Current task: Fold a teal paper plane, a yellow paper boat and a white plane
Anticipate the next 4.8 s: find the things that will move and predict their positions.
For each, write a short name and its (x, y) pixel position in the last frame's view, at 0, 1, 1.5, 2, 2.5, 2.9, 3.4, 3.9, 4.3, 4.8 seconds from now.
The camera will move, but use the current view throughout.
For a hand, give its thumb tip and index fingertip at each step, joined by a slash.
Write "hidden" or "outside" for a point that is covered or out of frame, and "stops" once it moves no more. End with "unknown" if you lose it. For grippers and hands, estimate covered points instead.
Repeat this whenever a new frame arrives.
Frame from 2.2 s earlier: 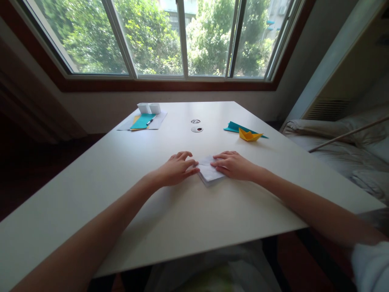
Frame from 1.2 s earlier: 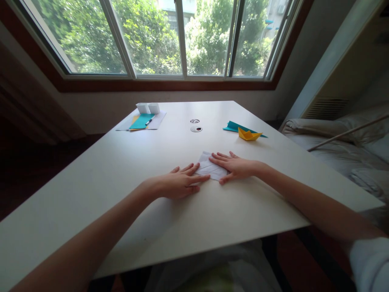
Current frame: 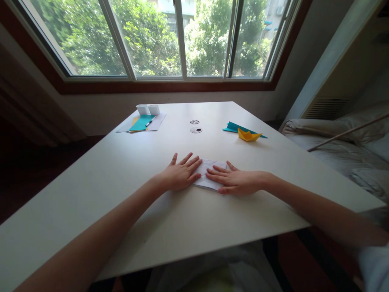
white folded paper: (207, 174) (207, 175) (203, 174) (211, 172) (212, 171) (214, 173) (213, 175) stops
left hand: (200, 175)/(203, 161) (196, 174)/(199, 160) (193, 172)/(199, 171) (203, 180)/(209, 173) (204, 183)/(210, 175) (206, 186)/(211, 175) (204, 185)/(211, 175) (199, 183)/(215, 180) (198, 186)/(219, 185) (197, 186)/(217, 186)
right hand: (219, 193)/(205, 174) (233, 196)/(216, 195) (218, 178)/(208, 174) (218, 166)/(217, 160) (219, 164)/(225, 161) (220, 167)/(220, 160) (221, 177)/(215, 174) (221, 175)/(214, 177) (221, 179)/(218, 170) (211, 164)/(216, 159)

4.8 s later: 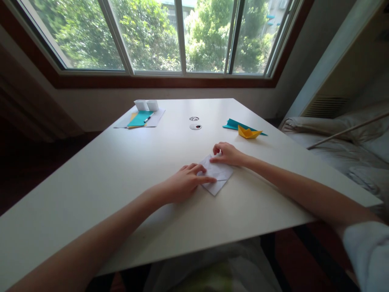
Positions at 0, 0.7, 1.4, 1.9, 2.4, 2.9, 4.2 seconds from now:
white folded paper: (215, 174) (214, 173) (207, 166) (207, 177) (212, 178) (210, 171) (211, 172)
left hand: (196, 182)/(217, 182) (195, 182)/(217, 182) (197, 179)/(210, 171) (197, 166)/(203, 169) (203, 176)/(205, 174) (202, 175)/(204, 162) unknown
right hand: (211, 160)/(215, 156) (210, 150)/(213, 152) (215, 167)/(210, 166) (215, 170)/(203, 169) (218, 167)/(212, 166) (226, 165)/(217, 160) (217, 162)/(217, 163)

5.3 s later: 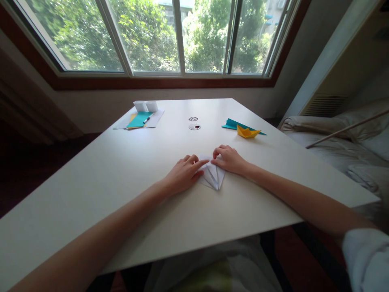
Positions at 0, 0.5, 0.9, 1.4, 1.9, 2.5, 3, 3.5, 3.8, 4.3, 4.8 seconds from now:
left hand: (202, 171)/(209, 163) (201, 172)/(208, 165) (202, 172)/(208, 164) (201, 172)/(208, 165) (201, 173)/(206, 173) (203, 181)/(206, 172) (205, 187)/(207, 174) (206, 191)/(207, 174) (205, 192)/(207, 173) (208, 193)/(207, 176) (208, 196)/(207, 174)
right hand: (212, 161)/(214, 159) (213, 171)/(219, 164) (214, 179)/(219, 169) (220, 195)/(221, 176) (215, 177)/(208, 164) (212, 188)/(212, 190) (210, 187)/(207, 190) (211, 187)/(212, 187) (210, 186)/(211, 186) (209, 190)/(207, 176) (213, 176)/(211, 162)

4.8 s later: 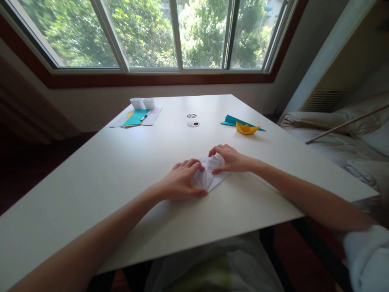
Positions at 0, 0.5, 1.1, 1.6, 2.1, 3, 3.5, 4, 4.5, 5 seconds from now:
white folded paper: (208, 172) (210, 172) (207, 166) (204, 166) (208, 168) (201, 170) (201, 173) (200, 162) (201, 163) (204, 166)
left hand: (206, 193)/(205, 171) (204, 190)/(212, 177) (195, 174)/(209, 171) (195, 173)/(207, 170) (195, 173)/(207, 163) (196, 168)/(192, 155) (197, 169)/(197, 157) (194, 156)/(192, 151) (188, 164)/(194, 164) (196, 188)/(201, 173)
right hand: (212, 173)/(209, 159) (213, 163)/(213, 159) (212, 165)/(213, 157) (209, 180)/(208, 168) (212, 164)/(207, 159) (206, 167)/(205, 153) (206, 169)/(206, 156) (205, 157)/(204, 153) (211, 163)/(208, 165) (212, 171)/(211, 168)

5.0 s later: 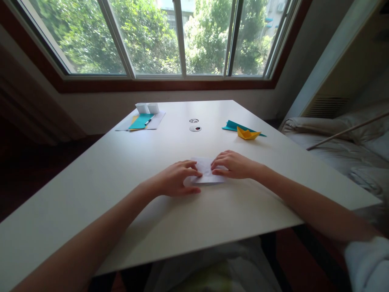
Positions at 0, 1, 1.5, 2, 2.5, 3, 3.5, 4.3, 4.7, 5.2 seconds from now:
white folded paper: (206, 170) (207, 168) (208, 177) (208, 174) (207, 174) (205, 174) (207, 175) (208, 175) (207, 176) (199, 179)
left hand: (198, 192)/(203, 177) (202, 185)/(200, 174) (198, 178)/(206, 171) (198, 178)/(206, 170) (198, 184)/(206, 170) (199, 187)/(207, 170) (202, 180)/(206, 171) (203, 183)/(208, 170) (202, 182)/(207, 170) (196, 173)/(193, 173)
right hand: (214, 175)/(212, 172) (217, 173)/(208, 168) (221, 172)/(208, 171) (228, 175)/(214, 170) (223, 175)/(216, 177) (214, 168)/(215, 168) (213, 166)/(213, 164) (215, 186)/(217, 183) (217, 195)/(219, 187) (216, 173)/(216, 173)

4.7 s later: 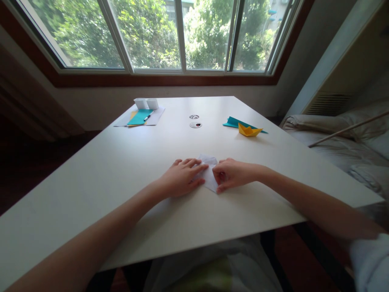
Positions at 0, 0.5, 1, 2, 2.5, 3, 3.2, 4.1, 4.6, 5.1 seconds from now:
white folded paper: (208, 173) (200, 176) (201, 176) (220, 186) stops
left hand: (203, 179)/(208, 167) (196, 169)/(193, 169) (196, 170)/(201, 167) (205, 187)/(214, 186) (206, 191)/(211, 177) (206, 191)/(209, 177) (206, 191)/(209, 177) (207, 190)/(210, 177) (208, 190)/(210, 178) (208, 190)/(221, 185)
right hand: (218, 193)/(221, 184) (218, 170)/(218, 170) (218, 168)/(221, 171) (220, 166)/(210, 165) (222, 166)/(229, 168) (224, 174)/(229, 170) (225, 175)/(224, 167) (223, 187)/(216, 178) (227, 182)/(219, 185) (224, 180)/(224, 174)

